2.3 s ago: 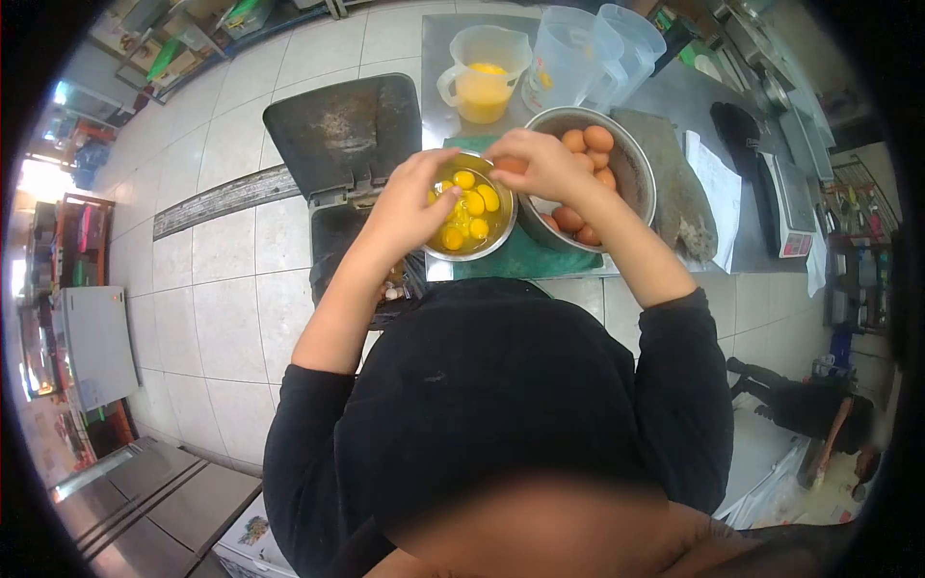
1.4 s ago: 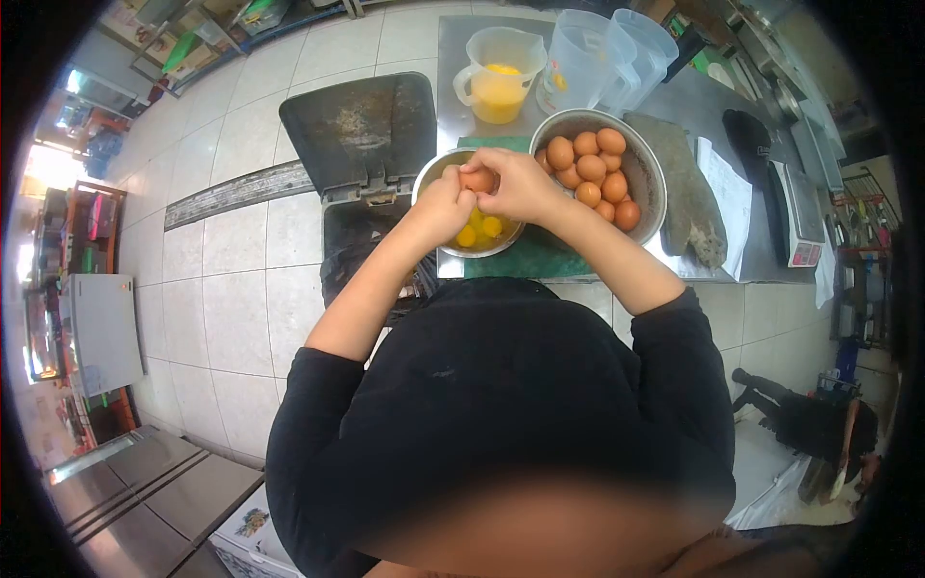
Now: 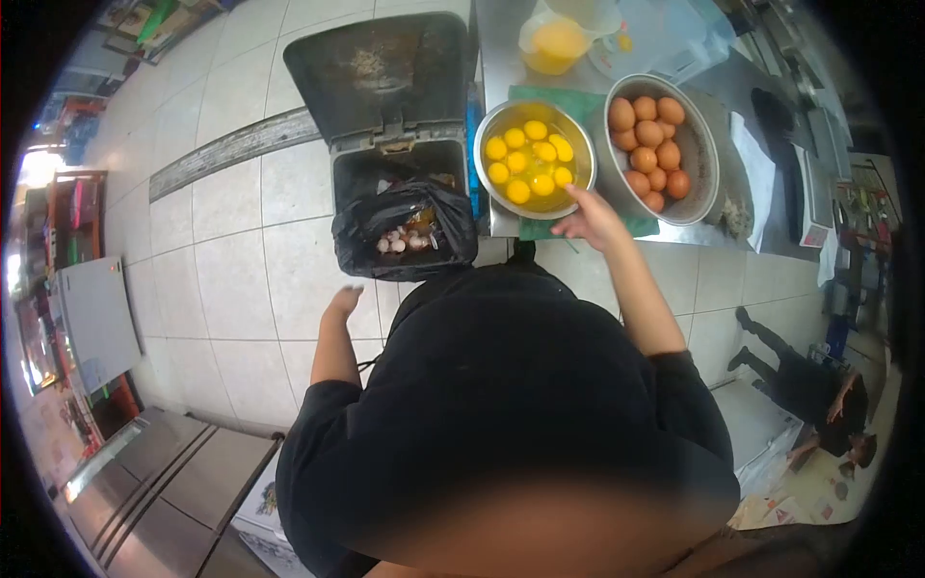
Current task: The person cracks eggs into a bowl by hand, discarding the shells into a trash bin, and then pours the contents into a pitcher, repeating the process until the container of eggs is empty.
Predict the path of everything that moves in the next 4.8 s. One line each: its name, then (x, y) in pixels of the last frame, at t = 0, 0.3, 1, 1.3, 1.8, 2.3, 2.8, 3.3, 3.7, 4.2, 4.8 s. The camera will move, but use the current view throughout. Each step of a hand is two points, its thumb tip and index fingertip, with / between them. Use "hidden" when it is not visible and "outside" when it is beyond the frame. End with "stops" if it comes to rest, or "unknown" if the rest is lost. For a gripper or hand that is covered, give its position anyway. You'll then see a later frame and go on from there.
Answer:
small steel mixing bowl: (533, 159) (537, 151) (684, 7) (686, 1) outside outside outside outside outside (665, 2) (472, 157)
left hand: (363, 283)/(352, 286) (354, 300)/(353, 301) (364, 296)/(363, 296) (363, 297)/(362, 299) (363, 298)/(364, 299) (365, 300)/(366, 301) (366, 302)/(366, 303) (362, 304)/(361, 304) (341, 316)/(340, 315) (314, 246)/(311, 233) (439, 189)/(417, 146)
right hand: (568, 184)/(558, 185) (579, 182)/(565, 165) (734, 36)/(717, 48) (733, 17)/(720, 30) (733, 6)/(723, 22) outside/(718, 14) outside/(712, 6) outside (660, 1)/outside (676, 43)/(669, 34) (524, 190)/(514, 189)

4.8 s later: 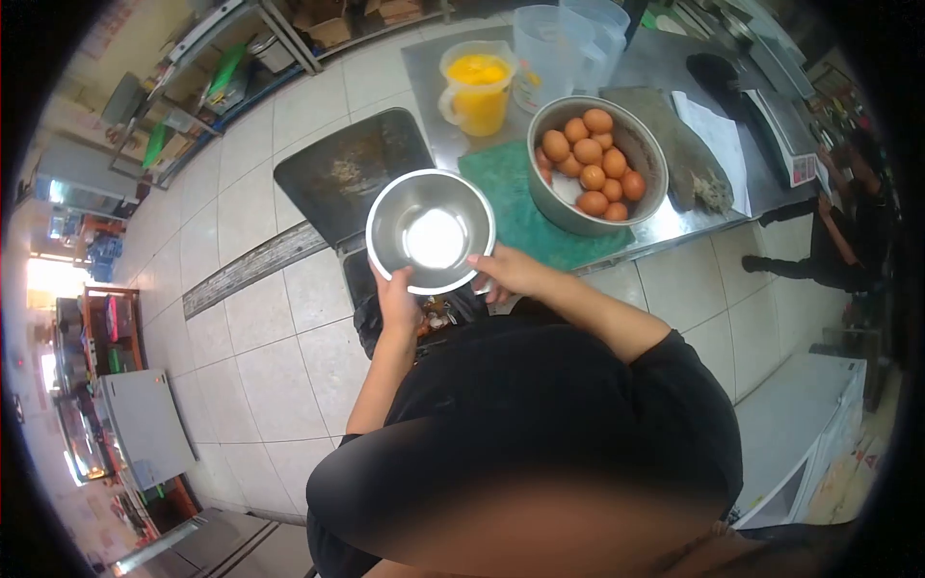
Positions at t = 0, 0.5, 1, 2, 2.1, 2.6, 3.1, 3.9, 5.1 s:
small steel mixing bowl: (431, 231) (482, 214) (486, 212) stops
brown egg: hidden hidden (536, 142) (485, 175) (486, 178) (481, 189) (442, 192) hidden hidden
brown egg: hidden hidden hidden hidden hidden hidden hidden (531, 145) (488, 187)
left hand: (409, 265)/(387, 235) (444, 204)/(424, 183) (449, 199)/(436, 173) (470, 182)/(475, 172) (470, 184)/(478, 176) (473, 201)/(467, 185) (447, 183)/(454, 177) (435, 210)/(414, 177) (477, 193)/(481, 186)
right hand: (477, 245)/(475, 248) (583, 159)/(579, 141) (531, 125)/(510, 122) (485, 188)/(475, 162) (484, 191)/(477, 165) (496, 192)/(483, 178) (491, 169)/(469, 123) (518, 153)/(504, 134) (494, 198)/(479, 179)

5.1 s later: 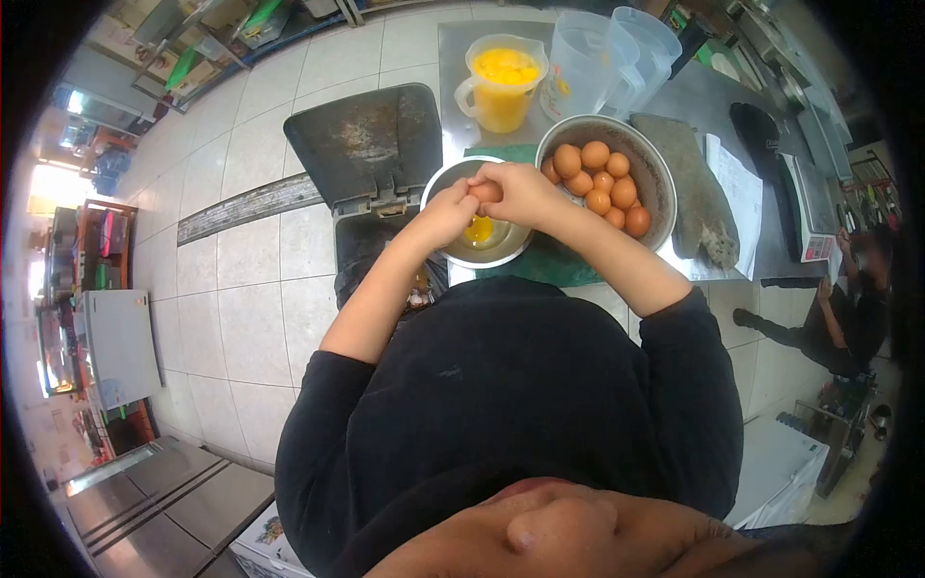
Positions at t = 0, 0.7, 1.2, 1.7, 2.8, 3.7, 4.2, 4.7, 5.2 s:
brown egg: (484, 189) (480, 188) (480, 190) (469, 169) hidden hidden hidden hidden hidden
brown egg: hidden hidden hidden hidden hidden (485, 182) (465, 175) (372, 266) hidden
left hand: (472, 193)/(479, 185) (469, 189)/(480, 192) (471, 194)/(471, 186) (460, 193)/(446, 171) unknown
right hand: (486, 204)/(476, 180) (478, 201)/(470, 175) (480, 205)/(475, 182) (477, 181)/(460, 145) unknown

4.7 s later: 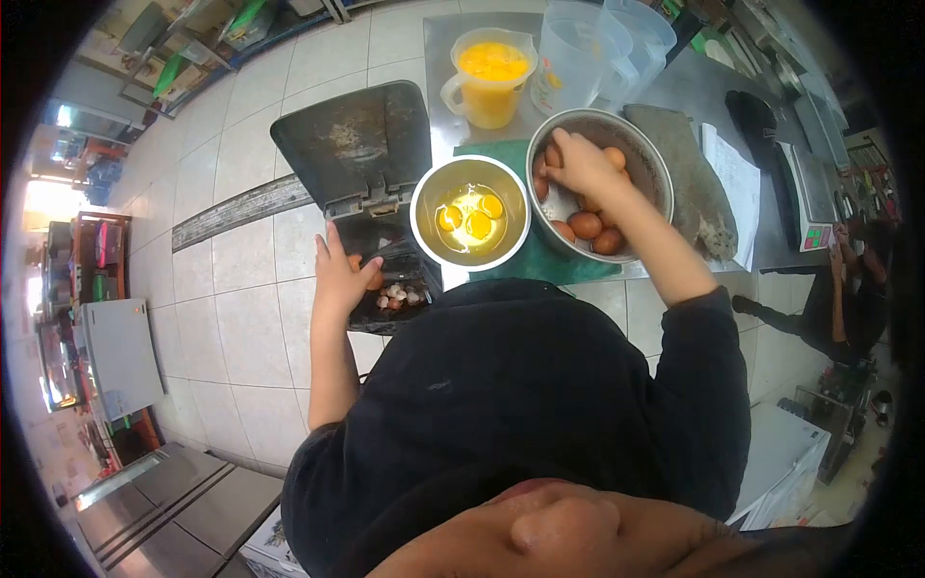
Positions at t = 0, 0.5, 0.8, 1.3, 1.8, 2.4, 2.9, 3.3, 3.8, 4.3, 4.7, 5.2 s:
brown egg: hidden (528, 142) (501, 166) (473, 190) (454, 181) hidden hidden hidden hidden hidden hidden hidden
brown egg: hidden hidden hidden hidden hidden hidden (536, 141) (490, 179) (471, 176) (472, 182) (419, 187) hidden
left hand: (378, 254)/(339, 220) (390, 209)/(369, 176) (474, 199)/(465, 153) (466, 200)/(457, 180) (452, 204)/(444, 170) (381, 248)/(344, 218) (400, 208)/(381, 173) (493, 193)/(482, 148) (458, 185)/(457, 171) (448, 193)/(449, 177) (417, 174)/(438, 165) (359, 248)/(323, 224)
right hand: (552, 160)/(555, 139) (521, 140)/(508, 121) (485, 158)/(479, 148) (475, 195)/(465, 176) (490, 190)/(466, 170) (532, 184)/(537, 179) (520, 145)/(513, 126) (468, 153)/(470, 166) (460, 183)/(464, 173) (478, 188)/(464, 170) (453, 186)/(434, 143) (590, 219)/(573, 206)

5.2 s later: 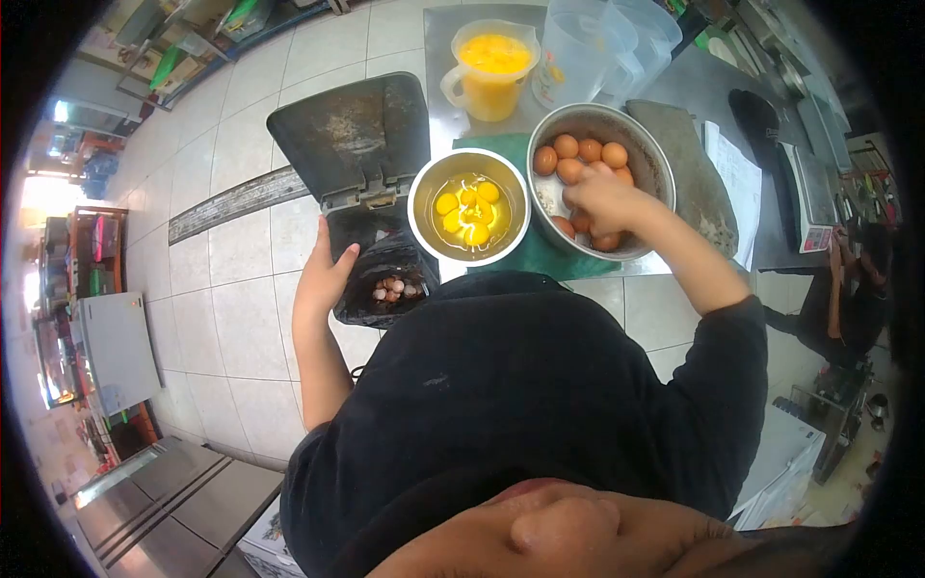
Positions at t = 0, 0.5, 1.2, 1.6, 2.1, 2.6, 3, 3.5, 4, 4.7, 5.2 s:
brown egg: hidden (581, 205) (496, 172) (474, 170) (450, 173) (365, 264) hidden hidden hidden hidden hidden
brown egg: hidden hidden hidden hidden hidden hidden (569, 147) (499, 170) (473, 184) (471, 194) (451, 169)
left hand: (355, 242)/(319, 218) (357, 236)/(332, 205) (481, 184)/(477, 143) (461, 175)/(458, 163) (448, 193)/(436, 158) (369, 239)/(326, 200) (370, 210)/(342, 172) (485, 196)/(475, 150) (458, 187)/(459, 177) (460, 201)/(455, 179) (448, 189)/(431, 160)
right hand: (591, 215)/(574, 202) (590, 219)/(574, 197) (479, 157)/(480, 153) (471, 186)/(464, 155) (492, 174)/(459, 163) (566, 191)/(551, 180) (568, 131)/(546, 127) (482, 161)/(477, 155) (469, 197)/(465, 172) (474, 205)/(461, 183) (472, 184)/(439, 151)

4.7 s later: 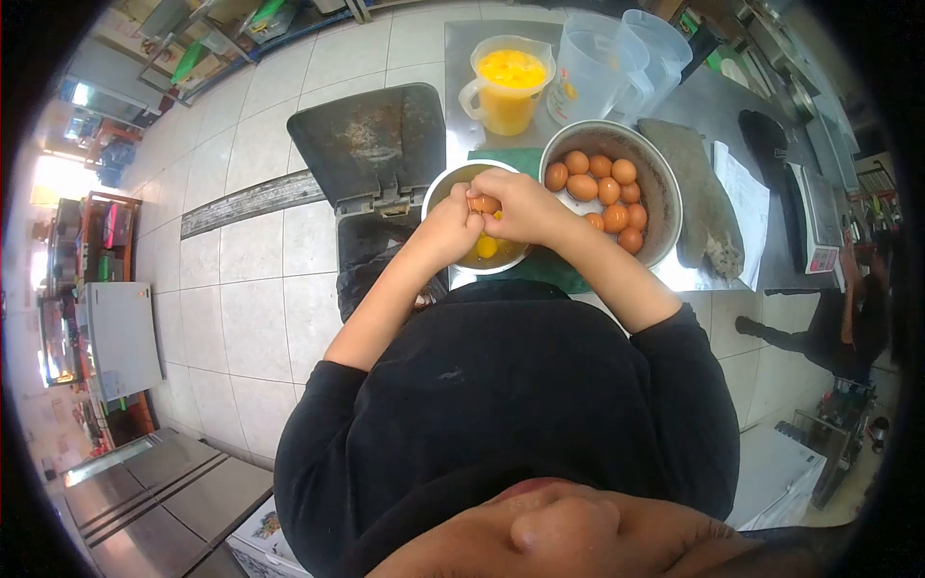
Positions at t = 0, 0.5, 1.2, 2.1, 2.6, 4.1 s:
brown egg: (484, 204) (466, 178) hidden hidden hidden hidden
brown egg: hidden hidden (588, 188) (489, 173) (491, 186) hidden
left hand: (473, 210)/(469, 189) (462, 197)/(447, 168) (389, 231)/(347, 191) (485, 182)/(477, 163) (474, 199)/(474, 179) (474, 195)/(465, 146)
right hand: (486, 214)/(475, 192) (486, 192)/(456, 159) (590, 188)/(573, 185) (484, 177)/(479, 153) (497, 192)/(479, 174) (517, 180)/(506, 156)

